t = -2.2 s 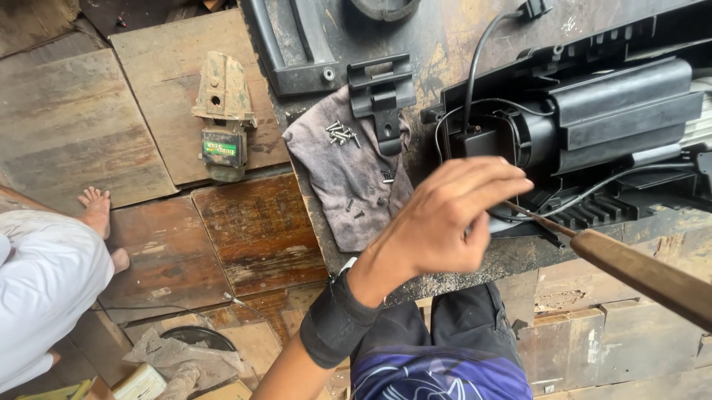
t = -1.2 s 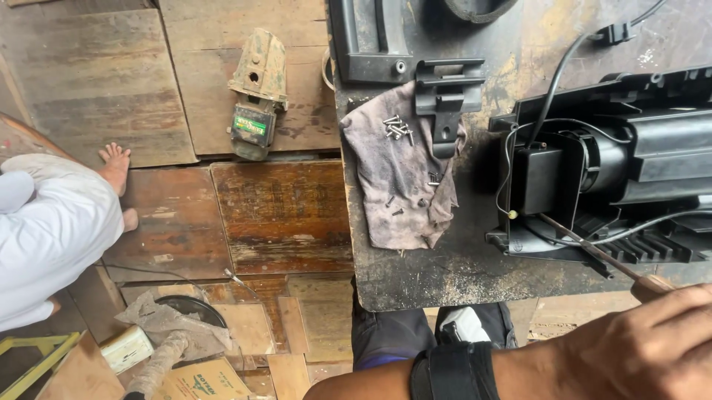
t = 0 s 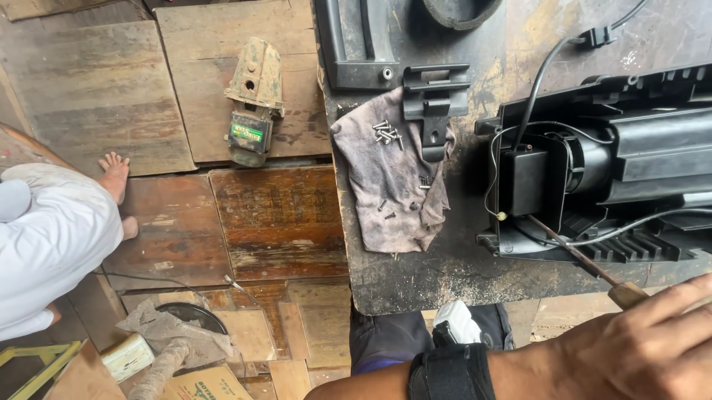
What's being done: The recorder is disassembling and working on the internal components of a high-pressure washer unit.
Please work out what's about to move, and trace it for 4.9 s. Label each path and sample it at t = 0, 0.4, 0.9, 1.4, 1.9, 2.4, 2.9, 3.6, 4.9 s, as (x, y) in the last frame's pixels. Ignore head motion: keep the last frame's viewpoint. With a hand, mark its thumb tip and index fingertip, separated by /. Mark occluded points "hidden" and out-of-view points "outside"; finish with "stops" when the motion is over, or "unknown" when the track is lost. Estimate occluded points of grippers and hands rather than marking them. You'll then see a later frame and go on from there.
long wooden-handled screwdriver: (625, 294) (628, 300) hidden hidden hidden hidden hidden (626, 261) outside
left hand: outside outside (633, 315)/(688, 311) (584, 290)/(589, 273) (625, 303)/(630, 279) (560, 276)/(561, 255) (592, 292)/(584, 270) (589, 263)/(591, 227) (660, 246)/outside

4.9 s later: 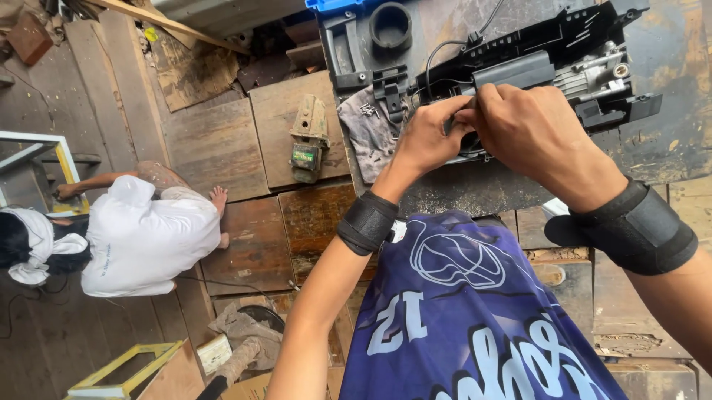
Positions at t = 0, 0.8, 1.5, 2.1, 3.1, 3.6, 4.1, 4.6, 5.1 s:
long wooden-handled screwdriver: (467, 102) (464, 109) (459, 109) (463, 110) (462, 107) (463, 108) (460, 106) (462, 115) (480, 74)
left hand: (468, 122)/(475, 94) (459, 137)/(470, 116) (469, 140)/(474, 119) (469, 137)/(472, 122) (469, 136)/(469, 113) (470, 140)/(468, 119) (458, 139)/(461, 118) (462, 142)/(468, 126) (477, 100)/(482, 70)
right hand: (472, 112)/(493, 106) (467, 139)/(482, 119) (487, 145)/(472, 123) (483, 137)/(469, 111) (472, 134)/(484, 122) (470, 140)/(474, 118) (480, 141)/(471, 122) (468, 146)/(472, 126) (471, 97)/(494, 84)

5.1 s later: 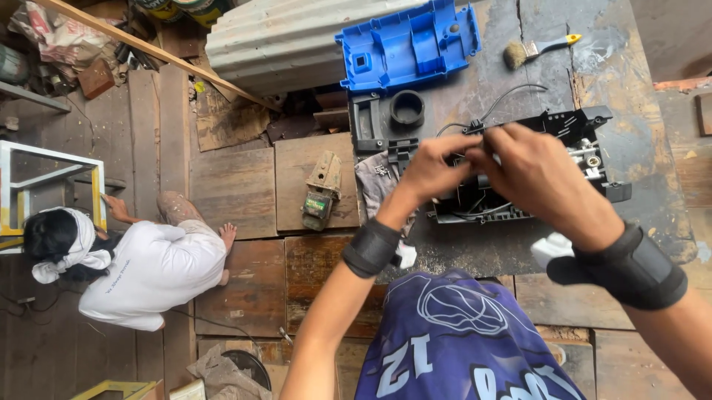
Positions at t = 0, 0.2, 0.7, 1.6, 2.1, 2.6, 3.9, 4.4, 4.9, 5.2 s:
long wooden-handled screwdriver: (481, 142) (470, 127) (465, 128) (465, 127) (467, 125) (467, 126) (476, 134) (471, 137) (469, 132) (465, 127)
left hand: (478, 162)/(483, 140) (474, 143)/(479, 120) (474, 140)/(476, 119) (475, 142)/(476, 119) (475, 142)/(476, 120) (474, 142)/(475, 120) (471, 150)/(478, 128) (471, 153)/(483, 129) (472, 146)/(482, 124) (470, 145)/(482, 125)
right hand: (472, 158)/(492, 151) (473, 140)/(484, 126) (473, 133)/(481, 119) (472, 129)/(479, 118) (471, 129)/(479, 118) (471, 128)/(480, 119) (465, 138)/(490, 139) (467, 145)/(487, 137) (467, 143)/(487, 136) (468, 137)/(479, 129)

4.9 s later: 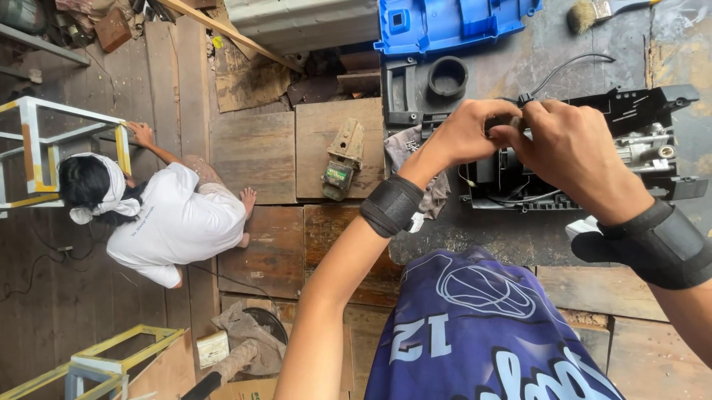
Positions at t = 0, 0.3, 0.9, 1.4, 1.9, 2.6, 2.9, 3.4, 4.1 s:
long wooden-handled screwdriver: (512, 120) (508, 115) (514, 120) (507, 125) (509, 108) (522, 111) (515, 114) (501, 116) (493, 122)
left hand: (512, 135)/(527, 111) (510, 134)/(527, 112) (511, 131)/(527, 116) (510, 138)/(520, 114) (507, 131)/(513, 100) (509, 129)/(529, 106) (516, 134)/(527, 105) (498, 136)/(510, 105) (494, 136)/(498, 115)
right hand: (508, 134)/(533, 126) (512, 128)/(525, 120) (505, 131)/(521, 122) (516, 133)/(523, 117) (517, 116)/(528, 103) (523, 130)/(541, 99) (517, 124)/(537, 108) (505, 130)/(522, 114) (496, 138)/(513, 116)

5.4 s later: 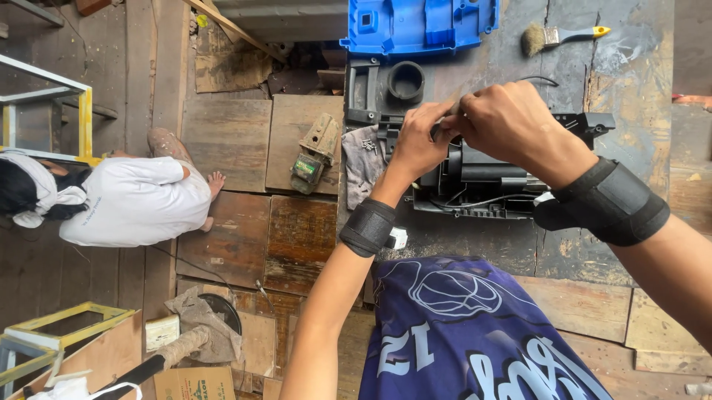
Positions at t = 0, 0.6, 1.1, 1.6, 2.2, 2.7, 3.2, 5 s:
long wooden-handled screwdriver: (454, 112) (451, 117) (445, 127) (449, 123) (449, 127) (448, 130) (533, 114) hidden
left hand: (456, 129)/(457, 103) (455, 127)/(459, 106) (453, 130)/(458, 110) (455, 133)/(459, 110) (450, 140)/(459, 114) (444, 146)/(457, 116) (440, 183)/(442, 147) (432, 188)/(442, 155)
right hand: (451, 120)/(474, 115) (459, 127)/(463, 107) (453, 132)/(460, 114) (458, 134)/(463, 114) (448, 139)/(467, 123) (443, 143)/(463, 127) (540, 112)/(565, 104) unknown

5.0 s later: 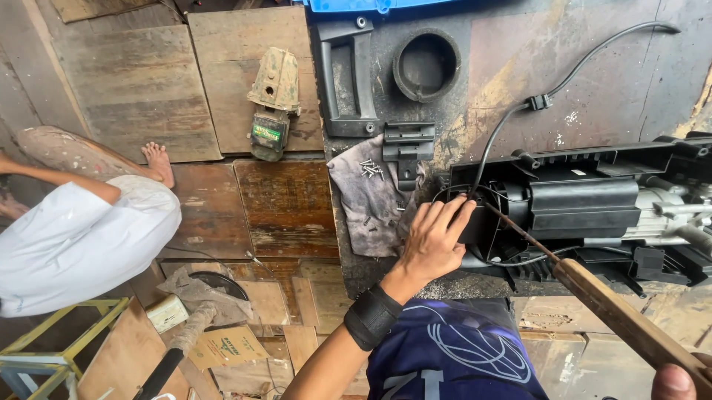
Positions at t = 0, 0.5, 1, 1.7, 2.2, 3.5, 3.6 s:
long wooden-handled screwdriver: hidden (585, 300) (571, 294) (543, 293) (548, 297) (573, 274) (576, 271)
left hand: (454, 240)/(469, 200) (451, 238)/(467, 200) (453, 240)/(464, 200) (452, 245)/(455, 200) (450, 243)/(451, 201) (449, 236)/(460, 199) (449, 235)/(460, 197)

